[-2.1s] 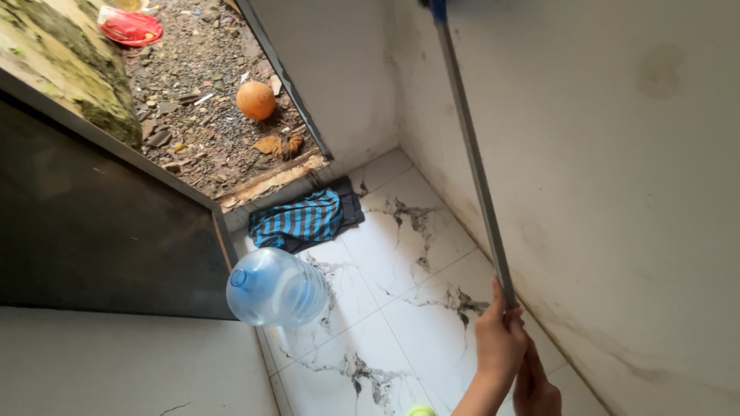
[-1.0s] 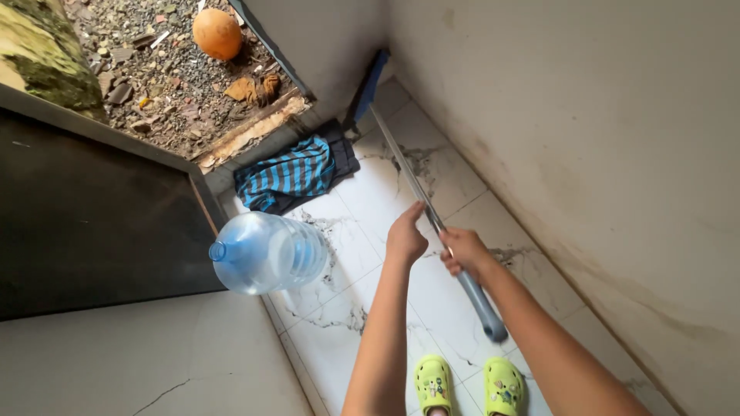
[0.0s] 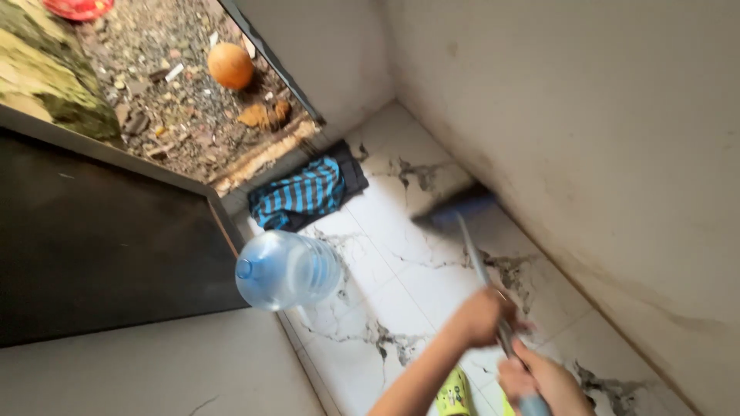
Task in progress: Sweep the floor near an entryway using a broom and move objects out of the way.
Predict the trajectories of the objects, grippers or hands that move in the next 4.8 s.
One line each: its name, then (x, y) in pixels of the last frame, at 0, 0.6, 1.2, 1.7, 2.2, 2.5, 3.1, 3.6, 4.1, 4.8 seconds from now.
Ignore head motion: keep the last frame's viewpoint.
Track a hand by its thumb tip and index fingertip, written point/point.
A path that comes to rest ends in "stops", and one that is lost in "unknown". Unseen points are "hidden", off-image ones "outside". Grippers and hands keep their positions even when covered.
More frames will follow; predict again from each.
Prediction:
blue broom with metal handle: (479, 266) (382, 277) (423, 302) (517, 345) (486, 331) (578, 405) (463, 377) (337, 321) (372, 191) (379, 244)
left hand: (523, 325)/(506, 322) (435, 314)/(422, 306) (479, 359)/(460, 344) outside/(533, 414) (530, 408)/(510, 401) outside outside/(522, 412) (415, 271)/(418, 286) (397, 184)/(399, 198) (396, 241)/(405, 250)
right hand: (512, 339)/(523, 370) (445, 372)/(438, 369) outside outside outside outside outside outside (367, 158)/(402, 155) (358, 174)/(383, 168)

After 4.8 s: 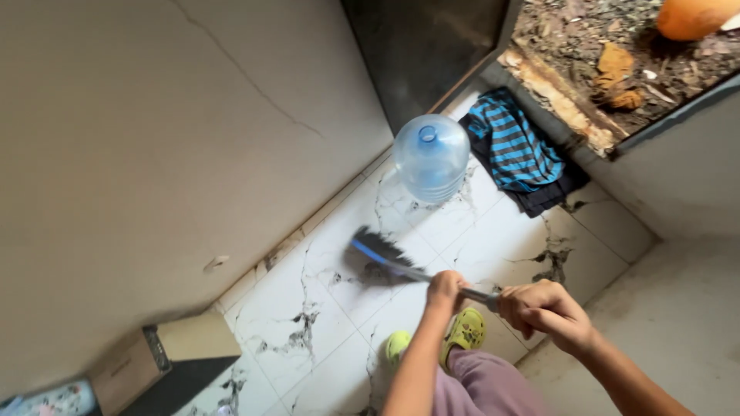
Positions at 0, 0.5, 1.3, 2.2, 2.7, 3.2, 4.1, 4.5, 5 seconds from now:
blue broom with metal handle: (462, 291) (404, 227) (323, 213) (257, 251) (267, 288) (331, 293) (309, 364) (332, 331) (381, 301)
left hand: (469, 285)/(461, 295) (444, 247)/(434, 256) (374, 213)/(373, 223) (312, 227)/(316, 238) (314, 253)/(317, 265) (371, 258)/(372, 269) (359, 326)/(356, 334) (380, 299)/(379, 304) (433, 285)/(426, 286)
right hand: (529, 315)/(539, 332) (448, 308)/(457, 318) (356, 238)/(376, 243) (296, 231)/(314, 231) (301, 234)/(317, 247) (363, 245)/(381, 256) (357, 303)/(362, 311) (365, 291)/(368, 294) (412, 236)/(409, 246)

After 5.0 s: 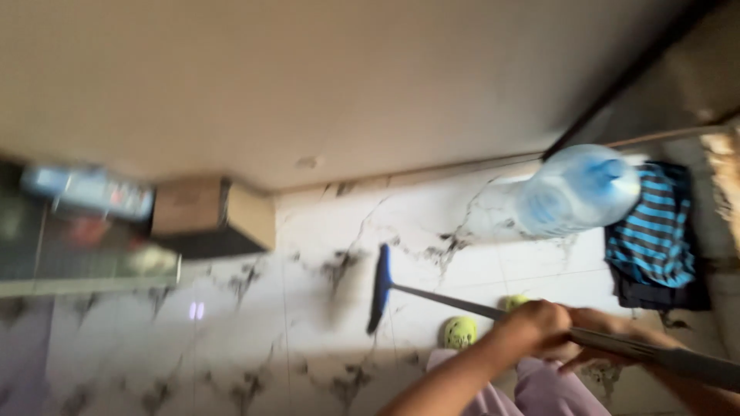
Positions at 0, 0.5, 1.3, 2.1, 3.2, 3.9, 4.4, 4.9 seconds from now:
blue broom with metal handle: (486, 311) (680, 343) outside (665, 254) (651, 275) (677, 262) (702, 266) (616, 254)
large clear blue water jug: (578, 191) (578, 191) (562, 195) (528, 202) (492, 187) (491, 187) (502, 241) (449, 267)
left hand: (556, 332)/(542, 327) outside (661, 231)/(658, 214) (593, 200)/(610, 178) (573, 154)/(602, 113) (562, 156)/(577, 107) (544, 215)/(536, 204) (495, 252)/(480, 238)
right hand: (578, 276)/(556, 281) (704, 301)/(688, 308) outside (673, 287)/(662, 287) (675, 312)/(668, 304) (700, 295)/(698, 282) (728, 311)/(728, 301) (645, 285)/(632, 260)

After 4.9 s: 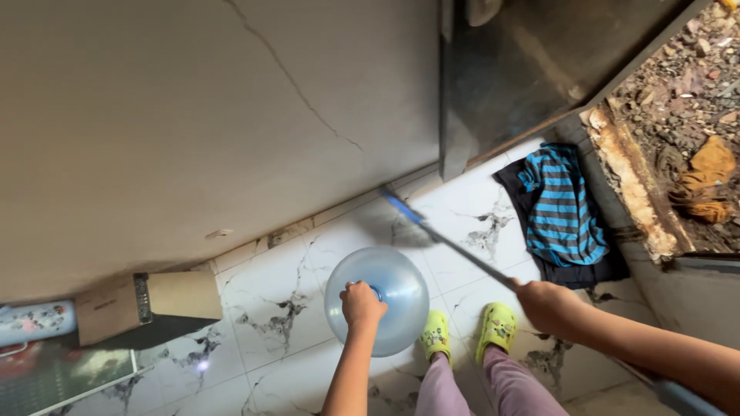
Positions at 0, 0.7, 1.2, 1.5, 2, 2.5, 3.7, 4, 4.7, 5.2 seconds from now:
blue broom with metal handle: (497, 275) (433, 288) (605, 304) (616, 277) (579, 261) (577, 253) (478, 268) (400, 270) (453, 298) (574, 344)
large clear blue water jug: (377, 300) (339, 308) (423, 306) (471, 289) (517, 253) (521, 256) (349, 318) (326, 320) (336, 332) (397, 328)
left hand: (380, 305)/(365, 292) (350, 319)/(337, 308) (416, 303)/(409, 288) (455, 288)/(444, 275) (486, 266)/(468, 246) (485, 279)/(467, 256) (358, 322)/(342, 304) (345, 327)/(328, 312) (349, 336)/(337, 319) (403, 319)/(394, 305)
right hand: (525, 304)/(512, 279) (459, 311)/(455, 304) (632, 354)/(626, 339) (624, 312)/(623, 298) (589, 274)/(579, 273) (581, 282)/(584, 270) (485, 302)/(487, 298) (414, 293)/(416, 289) (464, 320)/(468, 318) (586, 358)/(601, 381)

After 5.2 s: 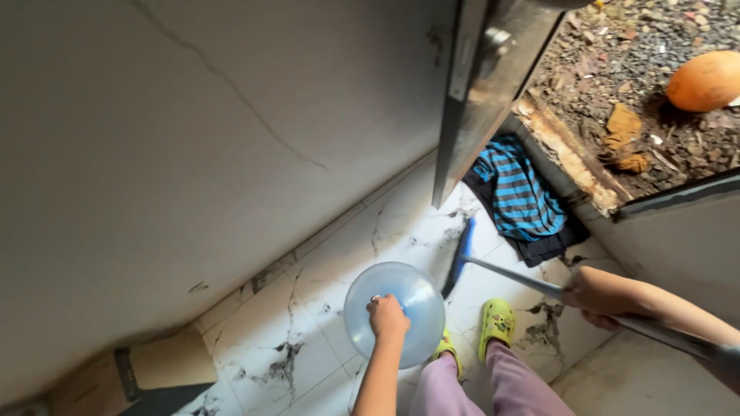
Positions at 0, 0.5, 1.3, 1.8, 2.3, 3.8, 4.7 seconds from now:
blue broom with metal handle: (549, 289) (627, 285) (563, 189) (546, 192) (548, 210) (582, 350) (392, 317)
large clear blue water jug: (394, 314) (457, 263) (457, 235) (449, 212) (452, 200) stops
dark metal door with silver handle: (486, 81) (476, 82) (443, 77) (434, 61) (439, 54) (393, 170) (393, 170)
left hand: (399, 315)/(388, 304) (471, 265)/(457, 253) (473, 218)/(455, 214) (466, 206)/(444, 203) (472, 205)/(453, 184) (602, 331)/(594, 342) (447, 295)/(432, 306)
right hand: (563, 298)/(580, 313) (649, 301)/(662, 313) (563, 182)/(565, 195) (547, 188)/(547, 200) (546, 207)/(548, 213) outside (491, 386)/(487, 388)

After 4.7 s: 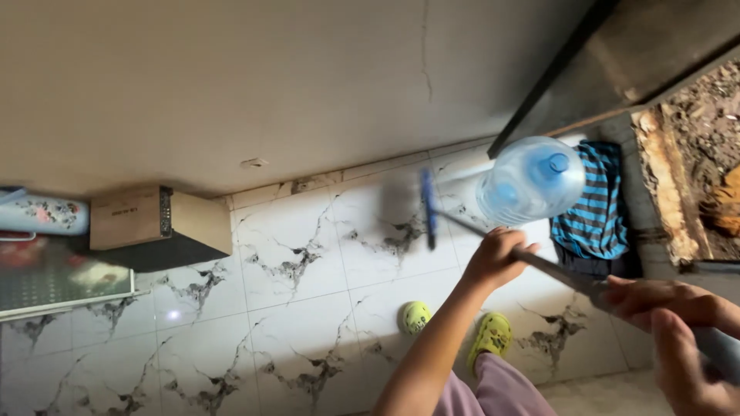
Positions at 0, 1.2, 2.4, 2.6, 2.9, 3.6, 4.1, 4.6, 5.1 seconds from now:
blue broom with metal handle: (491, 238) (327, 281) (316, 170) (286, 189) (238, 188) (193, 196) (160, 229) (190, 289) (151, 199)
left hand: (536, 247)/(512, 252) (367, 268)/(360, 272) (356, 170)/(353, 177) (324, 183)/(322, 191) (275, 174)/(274, 180) (216, 183)/(214, 190) (207, 209)/(205, 218) (244, 265)/(243, 271) (195, 177)/(194, 186)
right hand: (650, 314)/(628, 320) (392, 287)/(397, 280) (355, 185)/(349, 177) (328, 188)/(318, 183) (289, 166)/(276, 163) (245, 202)/(236, 198) (176, 239)/(172, 233) (193, 263)/(191, 265) (167, 206)/(155, 204)

